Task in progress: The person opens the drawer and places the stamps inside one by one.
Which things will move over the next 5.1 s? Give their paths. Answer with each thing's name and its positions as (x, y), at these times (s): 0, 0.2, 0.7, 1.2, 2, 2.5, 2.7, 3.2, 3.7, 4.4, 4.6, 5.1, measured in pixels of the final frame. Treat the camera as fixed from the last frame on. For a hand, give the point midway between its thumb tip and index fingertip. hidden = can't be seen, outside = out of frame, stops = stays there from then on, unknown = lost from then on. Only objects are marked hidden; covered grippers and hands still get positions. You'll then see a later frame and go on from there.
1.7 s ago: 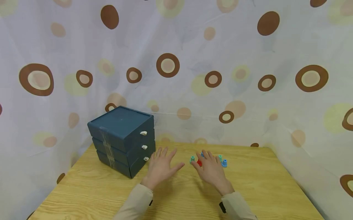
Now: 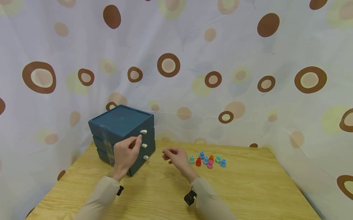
dark teal drawer with white handle: (141, 131) (141, 131) (141, 131) (141, 131) (141, 131) (141, 131) (140, 131) (143, 133) (149, 135) (158, 139) (159, 139) (163, 141)
left hand: (147, 139) (142, 139) (133, 135) (131, 132) stops
right hand: (168, 150) (163, 148) (157, 145) (155, 140) (153, 133) (152, 131) (150, 130) (153, 133) (159, 135) (168, 139) (170, 139) (173, 141)

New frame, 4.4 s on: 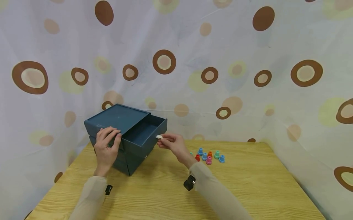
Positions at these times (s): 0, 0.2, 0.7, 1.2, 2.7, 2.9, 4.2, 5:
dark teal drawer with white handle: (155, 137) (157, 137) (160, 139) stops
right hand: (165, 137) (167, 137) (171, 139) (172, 140) (194, 142) (197, 145) (223, 150) (223, 156)

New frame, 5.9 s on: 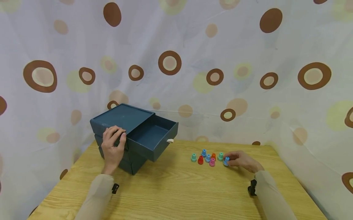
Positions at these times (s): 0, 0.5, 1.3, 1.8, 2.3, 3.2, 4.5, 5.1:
small blue stamp: (226, 161) (225, 158) (207, 151) (198, 148) (190, 143) (178, 132) (167, 116) (158, 119)
right hand: (227, 158) (227, 154) (209, 148) (200, 146) (192, 142) (181, 131) (170, 115) (162, 118)

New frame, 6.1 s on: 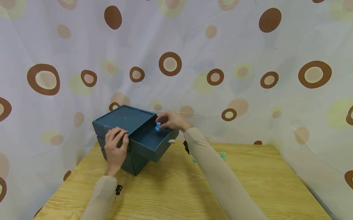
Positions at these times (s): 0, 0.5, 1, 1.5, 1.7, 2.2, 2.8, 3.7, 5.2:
right hand: (162, 124) (162, 124) (163, 121) (169, 119) (173, 119) (186, 124) (198, 135) (216, 144) (225, 150)

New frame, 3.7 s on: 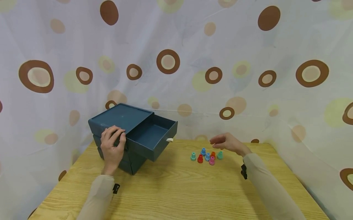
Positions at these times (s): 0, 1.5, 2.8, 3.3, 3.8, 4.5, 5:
small mint green stamp: (220, 155) (220, 155) (221, 152) (218, 145) (209, 141) (199, 136) (198, 134)
right hand: (214, 142) (222, 148) (222, 149) (219, 142) (211, 139) (202, 135) (200, 132)

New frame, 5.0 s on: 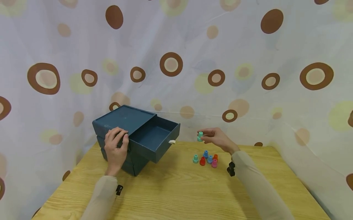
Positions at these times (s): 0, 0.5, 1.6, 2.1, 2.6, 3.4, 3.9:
small mint green stamp: (200, 136) (197, 133) (185, 125) (178, 122) (173, 119) (165, 118) (161, 121)
right hand: (202, 134) (199, 131) (188, 123) (182, 120) (176, 117) (168, 116) (165, 118)

